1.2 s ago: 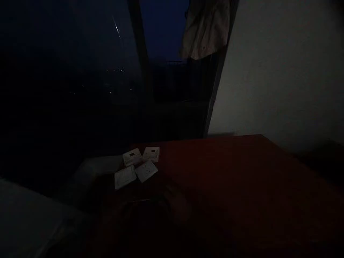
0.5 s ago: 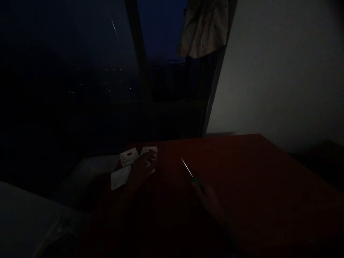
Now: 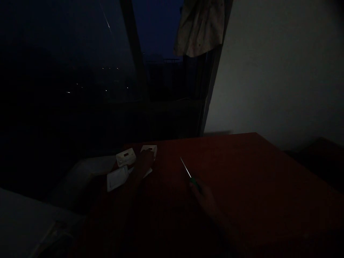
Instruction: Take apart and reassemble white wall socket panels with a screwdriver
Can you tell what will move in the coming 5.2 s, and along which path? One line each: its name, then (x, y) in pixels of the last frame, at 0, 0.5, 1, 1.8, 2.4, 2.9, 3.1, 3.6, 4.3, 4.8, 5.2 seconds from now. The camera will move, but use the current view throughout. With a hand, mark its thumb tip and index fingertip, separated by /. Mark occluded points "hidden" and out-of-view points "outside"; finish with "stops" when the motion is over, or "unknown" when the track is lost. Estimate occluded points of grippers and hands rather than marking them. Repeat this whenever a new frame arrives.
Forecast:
green-handled screwdriver: (192, 181) (207, 176) (213, 177) (213, 175) (214, 177) (214, 177) (215, 177) (214, 219) (212, 227) (210, 226) (209, 224)
white socket back box: (164, 160) (183, 168) (194, 177) (200, 178) stops
white five-hole socket panel: (144, 171) (144, 171) (144, 171) (142, 171) (144, 170) (177, 181) (180, 186) (180, 191) stops
right hand: (191, 183)/(190, 187) (203, 179)/(201, 180) (209, 181)/(208, 183) (211, 182)/(210, 180) (213, 181)/(212, 178) (213, 182)/(212, 180) (214, 182)/(214, 178) (223, 234)/(217, 215) (218, 244)/(212, 227) (215, 238)/(209, 224) (214, 236)/(208, 220)

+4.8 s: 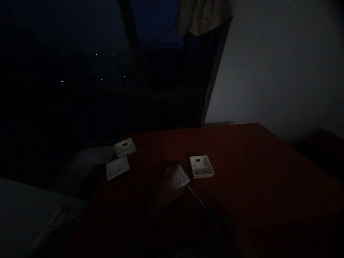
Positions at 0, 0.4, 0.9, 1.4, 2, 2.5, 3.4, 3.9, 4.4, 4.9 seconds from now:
green-handled screwdriver: (208, 210) (207, 209) (203, 204) (208, 188) (207, 190) (211, 184) (209, 167) (207, 174) stops
white socket back box: (202, 166) (202, 166) (202, 166) (202, 166) (202, 166) (202, 166) (198, 171) (196, 179) stops
white five-hole socket panel: (178, 178) (179, 179) (180, 180) (180, 181) (180, 181) (181, 181) (176, 186) (190, 179) stops
white square socket cover frame: hidden hidden (181, 176) (168, 159) (175, 158) stops
left hand: (181, 187)/(179, 167) (182, 190)/(181, 168) (184, 189)/(181, 167) (171, 165)/(170, 150) (174, 161)/(179, 152) (185, 197)/(183, 170) (176, 198)/(179, 174) (193, 193)/(194, 168) (193, 192)/(194, 169) (192, 191)/(194, 171)
right hand: (213, 221)/(208, 208) (212, 219)/(206, 205) (206, 209)/(200, 199) (212, 195)/(206, 188) (211, 196)/(206, 189) (215, 190)/(210, 185) (208, 173)/(206, 165) (205, 178)/(201, 174) stops

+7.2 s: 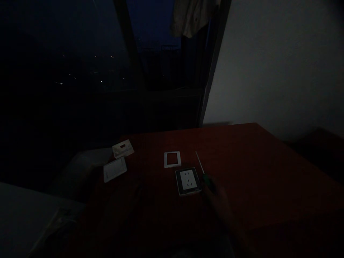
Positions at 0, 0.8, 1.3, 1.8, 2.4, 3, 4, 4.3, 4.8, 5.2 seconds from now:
left hand: (143, 188)/(141, 182) (126, 188)/(130, 185) (125, 194)/(124, 189) unknown

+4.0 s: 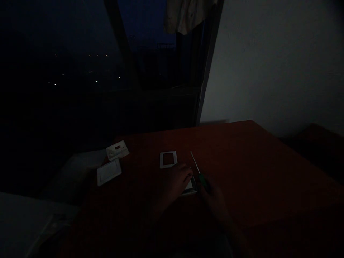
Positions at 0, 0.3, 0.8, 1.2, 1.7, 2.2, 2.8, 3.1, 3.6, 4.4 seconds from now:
green-handled screwdriver: (200, 176) (201, 176) (201, 176) (201, 176) (201, 176) (209, 170) (212, 168) (212, 168) (208, 165) (198, 166)
left hand: (191, 176)/(193, 178) (192, 178)/(193, 179) (192, 178)/(194, 180) (192, 179)/(193, 179) (190, 178)/(192, 178) (183, 195)/(179, 169) stops
right hand: (200, 184)/(197, 178) (200, 184)/(197, 177) (200, 184)/(197, 177) (200, 184)/(197, 177) (200, 184)/(197, 177) (216, 181)/(211, 169) (214, 163)/(214, 159) (213, 163)/(214, 159) (209, 158)/(210, 156) (199, 166)/(192, 157)

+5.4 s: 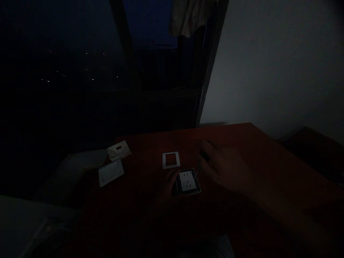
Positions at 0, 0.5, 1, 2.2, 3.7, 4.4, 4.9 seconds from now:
right hand: (200, 159)/(197, 150) (202, 161)/(192, 148) (201, 159)/(195, 147) (201, 162)/(195, 147) (198, 159)/(190, 143) (200, 161)/(192, 143) (198, 161)/(192, 147)

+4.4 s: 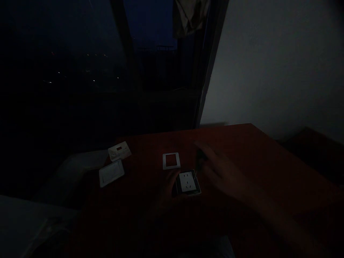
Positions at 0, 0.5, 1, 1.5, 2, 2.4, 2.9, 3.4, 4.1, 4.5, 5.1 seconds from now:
green-handled screwdriver: (199, 162) (198, 163) (199, 162) (200, 163) (200, 163) (201, 163) (200, 163) (201, 164) (206, 162) (211, 170) (211, 172)
left hand: (186, 195)/(181, 171) (186, 194)/(181, 171) (187, 195)/(181, 171) (187, 195)/(181, 171) (187, 195)/(182, 171) (187, 196)/(181, 171) (187, 195)/(182, 171) (187, 195)/(182, 171) (185, 194)/(180, 170) (145, 180)/(143, 173) unknown
right hand: (201, 162)/(193, 144) (199, 162)/(192, 148) (196, 159)/(195, 144) (197, 158)/(196, 149) (197, 159)/(197, 149) (199, 158)/(198, 148) (200, 160)/(198, 144) (195, 160)/(204, 154) (214, 155)/(223, 157) (221, 173)/(212, 179) (214, 178)/(211, 186)

